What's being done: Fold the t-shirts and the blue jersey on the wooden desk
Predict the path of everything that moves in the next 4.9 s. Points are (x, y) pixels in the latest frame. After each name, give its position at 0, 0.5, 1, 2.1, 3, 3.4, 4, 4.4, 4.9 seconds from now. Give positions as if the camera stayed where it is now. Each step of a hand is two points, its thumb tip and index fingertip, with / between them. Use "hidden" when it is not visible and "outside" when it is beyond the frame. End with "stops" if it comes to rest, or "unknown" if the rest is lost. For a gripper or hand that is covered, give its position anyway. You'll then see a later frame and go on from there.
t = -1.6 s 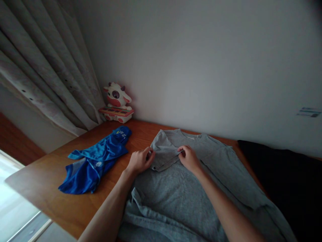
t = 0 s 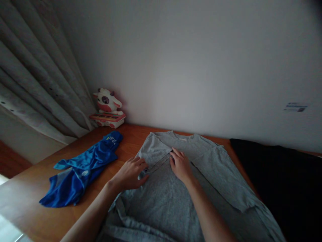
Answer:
grey t-shirt: (179, 195) (178, 197) (177, 197) (180, 194) (177, 194) (177, 194) (175, 195) (183, 199) (186, 209)
left hand: (147, 174)/(148, 170) (144, 174)/(143, 174) (143, 164)/(145, 160) (163, 144)/(158, 139) (170, 154)/(163, 144) (172, 157)/(172, 150) (172, 157)/(174, 155) (171, 165)/(175, 161) (102, 235)/(116, 209)
right hand: (171, 158)/(168, 154) (173, 156)/(172, 153) (166, 160)/(166, 156) (167, 162)/(168, 154) (192, 155)/(197, 150) (198, 155)/(193, 153) (193, 159)/(190, 156) (242, 209)/(239, 214) outside

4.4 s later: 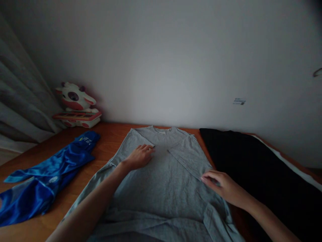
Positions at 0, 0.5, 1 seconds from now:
grey t-shirt: (161, 183) (162, 190) (166, 193)
left hand: (151, 157)/(154, 153) (81, 235)/(95, 207) (82, 193)/(81, 192)
right hand: (202, 179)/(201, 184) (218, 225)/(218, 219) (250, 203)/(240, 195)

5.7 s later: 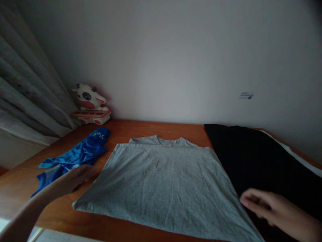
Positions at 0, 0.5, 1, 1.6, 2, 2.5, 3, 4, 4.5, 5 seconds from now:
grey t-shirt: (165, 183) (164, 185) (164, 186) (168, 175) (166, 178) (166, 177) (163, 174) (166, 182) (237, 188) (302, 203)
right hand: (242, 203)/(245, 206) (208, 153)/(212, 156) (209, 151)/(211, 155) (228, 143)/(224, 142) (186, 146)/(188, 143) (193, 148)/(196, 142) (203, 147)/(204, 144) (205, 159)/(208, 159) outside unknown

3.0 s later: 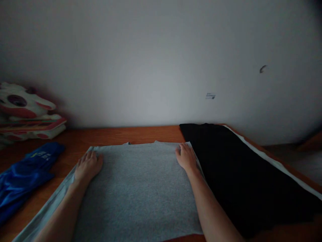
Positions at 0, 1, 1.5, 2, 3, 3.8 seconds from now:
grey t-shirt: (138, 188) (142, 200) (230, 191) (271, 185) (228, 178) (228, 178)
left hand: (100, 154)/(96, 154) (93, 160)/(89, 163) (149, 116)/(150, 121) (220, 134)/(220, 130) (126, 161)/(125, 158) (21, 188)/(25, 174)
right hand: (178, 148)/(179, 145) (181, 161)/(183, 160) (280, 179)/(298, 193) unknown

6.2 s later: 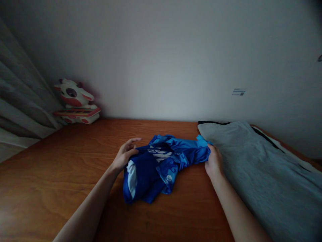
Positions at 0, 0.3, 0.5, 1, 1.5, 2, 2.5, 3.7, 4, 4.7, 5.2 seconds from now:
blue jersey: (162, 161) (156, 166) (155, 168) (159, 156) (160, 162) (163, 179) (161, 177) (161, 171) (157, 164) (159, 158) (159, 151)
left hand: (138, 151)/(141, 140) (129, 139)/(134, 141) (150, 156)/(146, 147) (133, 145)/(133, 139) (132, 155)/(141, 150) (139, 167)/(147, 164) (128, 147)/(133, 146) (148, 160)/(145, 148) (136, 152)/(137, 146) (148, 160)/(144, 158) (148, 184)/(151, 163)
right hand: (209, 143)/(206, 142) (199, 143)/(204, 142) (181, 153)/(195, 138) (195, 144)/(195, 146) (184, 154)/(183, 171) (174, 161)/(178, 171) (173, 161)/(176, 167) (179, 161)/(184, 150) (186, 154)/(188, 148) (177, 162)/(179, 154) (187, 150)/(187, 152)

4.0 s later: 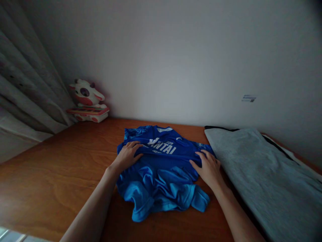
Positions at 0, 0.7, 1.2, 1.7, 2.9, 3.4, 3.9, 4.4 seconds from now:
blue jersey: (164, 167) (165, 160) (166, 154) (165, 148) (168, 179) (168, 178) (162, 174) (161, 174)
left hand: (143, 153)/(144, 146) (155, 161)/(150, 159) (155, 185)/(157, 164) (145, 142)/(143, 149) (142, 146)/(138, 146) (132, 146)/(131, 140) (137, 153)/(136, 144) (139, 140)/(137, 141)
right hand: (193, 158)/(195, 153) (184, 166)/(186, 158) (195, 154)/(194, 157) (198, 160)/(198, 154) (211, 150)/(211, 149) (216, 148)/(221, 148) (220, 139)/(223, 133) (206, 150)/(210, 148)

